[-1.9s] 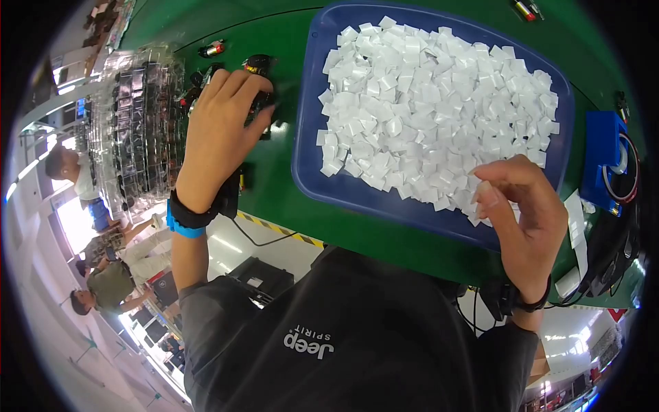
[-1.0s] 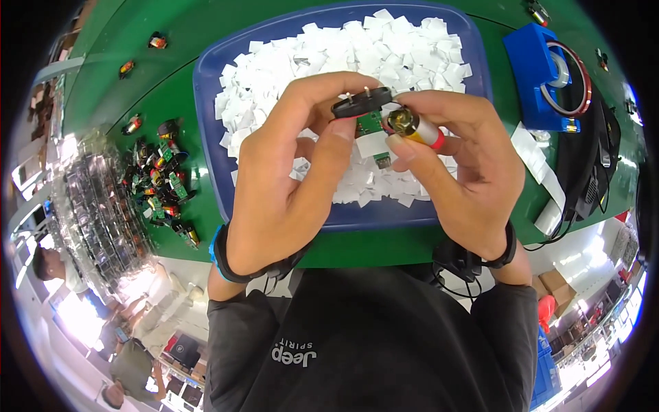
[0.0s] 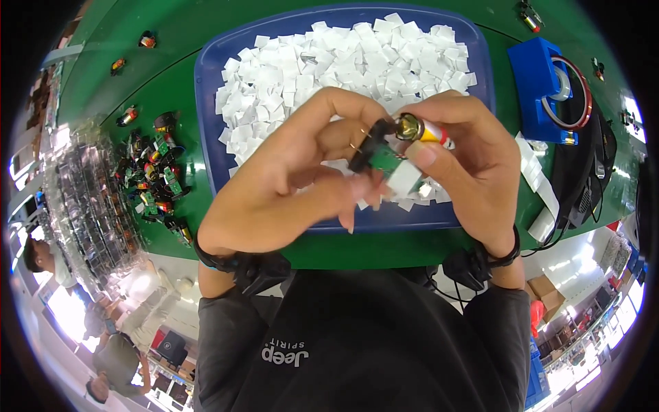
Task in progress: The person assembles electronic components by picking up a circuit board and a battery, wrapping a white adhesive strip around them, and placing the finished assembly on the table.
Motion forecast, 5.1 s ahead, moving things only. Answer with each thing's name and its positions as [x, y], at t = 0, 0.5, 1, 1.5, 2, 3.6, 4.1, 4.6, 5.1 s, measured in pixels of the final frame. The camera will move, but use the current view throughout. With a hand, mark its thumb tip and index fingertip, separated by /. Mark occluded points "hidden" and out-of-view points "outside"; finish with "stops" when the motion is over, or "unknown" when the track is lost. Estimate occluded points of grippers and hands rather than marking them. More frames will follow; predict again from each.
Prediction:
circuit board with battery: [396, 146] [372, 112] [376, 117] [381, 129] [385, 139] [406, 138] [309, 35] [228, 27] [156, 34]
circuit board with battery: hidden hidden hidden hidden hidden outside outside outside [365, 135]
white adhesive backing strip: [404, 178] [396, 134] hidden hidden hidden hidden hidden hidden hidden
left hand: [368, 176]/[386, 128] [349, 135]/[360, 112] [357, 156]/[352, 95] [366, 156]/[364, 103] [369, 134]/[388, 91] [374, 152]/[387, 109] [312, 56]/[304, 33] outside [327, 144]/[339, 85]
right hand: [413, 153]/[408, 104] [431, 146]/[432, 124] [450, 110]/[464, 79] [420, 143]/[423, 124] [412, 158]/[426, 162] [407, 157]/[407, 148] [395, 157]/[401, 128] [399, 145]/[396, 133] [396, 156]/[398, 132]

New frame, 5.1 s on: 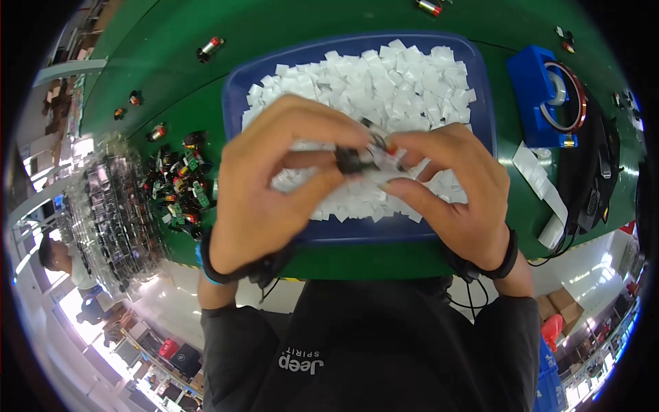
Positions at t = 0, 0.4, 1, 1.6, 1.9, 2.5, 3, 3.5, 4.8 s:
circuit board with battery: [366, 152] [367, 179] [380, 160] [384, 143] [382, 127] [385, 168] [367, 159] [364, 157] [392, 159]
white adhesive backing strip: [385, 165] [389, 187] [396, 177] hidden hidden hidden hidden hidden hidden
left hand: [341, 162]/[348, 112] [349, 195]/[378, 155] [345, 189]/[360, 191] [367, 165]/[371, 142] [365, 148]/[366, 129] [362, 165]/[368, 163] [364, 171]/[384, 143] [368, 185]/[386, 138] [380, 179]/[381, 135]
right hand: [400, 171]/[400, 150] [407, 200]/[405, 191] [402, 186]/[412, 157] [411, 167]/[413, 152] [444, 140]/[445, 118] [408, 194]/[410, 162] [406, 186]/[412, 168] [420, 173]/[413, 159] [409, 180]/[425, 129]

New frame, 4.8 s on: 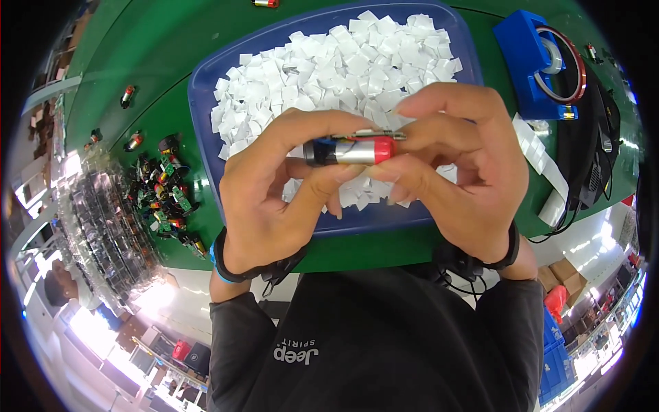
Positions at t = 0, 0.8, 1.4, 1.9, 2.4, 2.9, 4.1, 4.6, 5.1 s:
circuit board with battery: [352, 148] [118, 97] stops
circuit board with battery: [266, 3] [266, 3] [279, 66] [346, 147] [347, 138] [344, 139] [341, 112] [361, 142] [358, 162]
left hand: [356, 166]/[352, 115] [203, 7]/outside [268, 90]/[261, 17] [328, 170]/[339, 117] [316, 163]/[332, 152] [324, 177]/[339, 145] [333, 147]/[324, 120] [348, 163]/[339, 131] [338, 160]/[347, 144]
right hand: [390, 165]/[404, 104] [375, 189]/[353, 154] [382, 168]/[381, 135] [387, 170]/[370, 157] [382, 162]/[379, 137] [375, 155]/[373, 135] [407, 140]/[408, 119] [394, 147]/[385, 110] [394, 161]/[391, 147]

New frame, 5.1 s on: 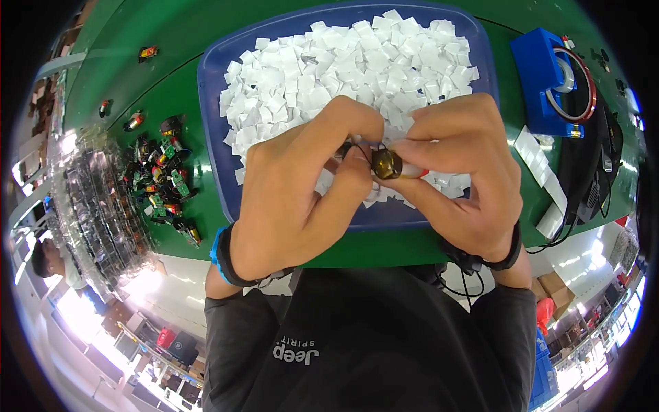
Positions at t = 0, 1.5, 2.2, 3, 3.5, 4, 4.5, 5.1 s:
circuit board with battery: [381, 161] [368, 132] [387, 149] [225, 51] [169, 31] stops
circuit board with battery: hidden hidden hidden outside [389, 72] [383, 127] [387, 118] [381, 115]
white adhesive backing strip: hidden hidden hidden hidden [377, 96] [399, 160] [411, 141] [406, 135]
left hand: [355, 156]/[366, 141] [379, 156]/[379, 104] [373, 156]/[383, 115] outside [367, 60]/[384, 47] [362, 155]/[364, 112] [359, 130]/[367, 121] [367, 147]/[362, 121]
right hand: [410, 163]/[413, 149] [414, 142]/[430, 135] [401, 170]/[415, 152] [390, 166]/[384, 133] [409, 151]/[392, 116] [415, 156]/[410, 156] [427, 148]/[438, 131] [429, 151]/[440, 131]

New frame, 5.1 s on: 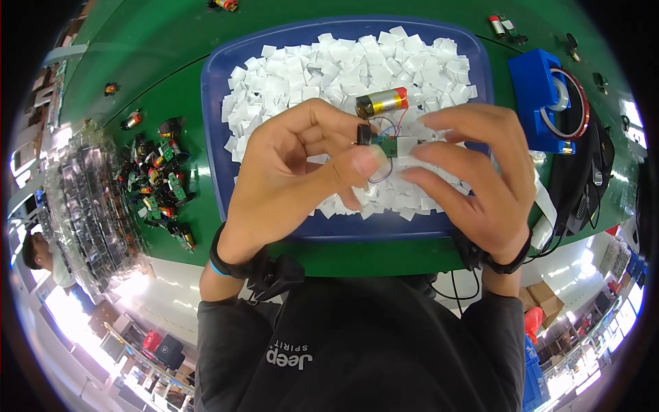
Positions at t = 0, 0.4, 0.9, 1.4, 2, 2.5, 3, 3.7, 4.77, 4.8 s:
circuit board with battery: [383, 129] [395, 131] [397, 155] [382, 173] [376, 168] [379, 156] [384, 160] [398, 167] [389, 164] [390, 165]
left hand: [370, 160]/[365, 134] [376, 171]/[370, 133] [371, 171]/[379, 142] [353, 148]/[383, 148] [366, 188]/[390, 145] [378, 177]/[381, 136] [384, 182]/[381, 126] [380, 182]/[389, 132] [382, 185]/[382, 134] [379, 186]/[380, 135]
right hand: [428, 164]/[441, 147] [451, 137]/[462, 117] [414, 171]/[417, 136] [405, 195]/[415, 177] [405, 177]/[412, 167] [411, 169]/[427, 158] [407, 185]/[419, 158] [413, 181]/[415, 156] stops

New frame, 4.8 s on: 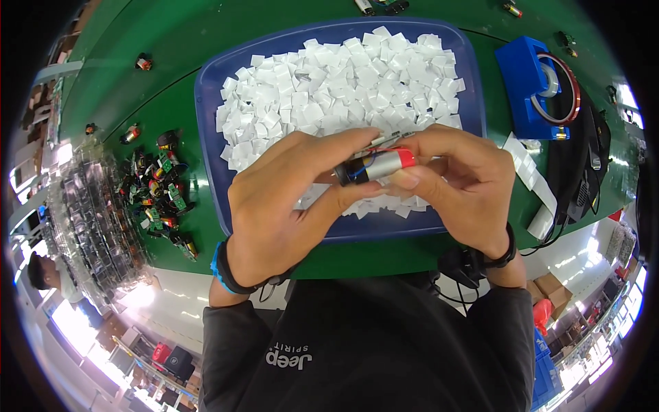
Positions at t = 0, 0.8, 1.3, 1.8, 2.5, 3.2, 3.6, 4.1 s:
circuit board with battery: [375, 162] [264, 4] [262, 2] outside stops
circuit board with battery: [381, 6] [381, 6] outside [389, 95] [364, 143] [366, 136] [351, 123] [372, 170]
white adhesive backing strip: hidden outside [368, 32] [378, 112] [379, 166] hidden hidden hidden
left hand: [369, 184]/[365, 133] [264, 6]/outside outside [335, 92]/[349, 92] [347, 167]/[344, 157] [351, 163]/[348, 145] [333, 138]/[331, 129] [345, 173]/[347, 160]
right hand: [398, 178]/[398, 149] [382, 176]/[383, 156] [378, 170]/[378, 159] [391, 168]/[377, 155] [393, 171]/[394, 148] [388, 161]/[395, 138] [417, 144]/[418, 122] [389, 183]/[392, 145]

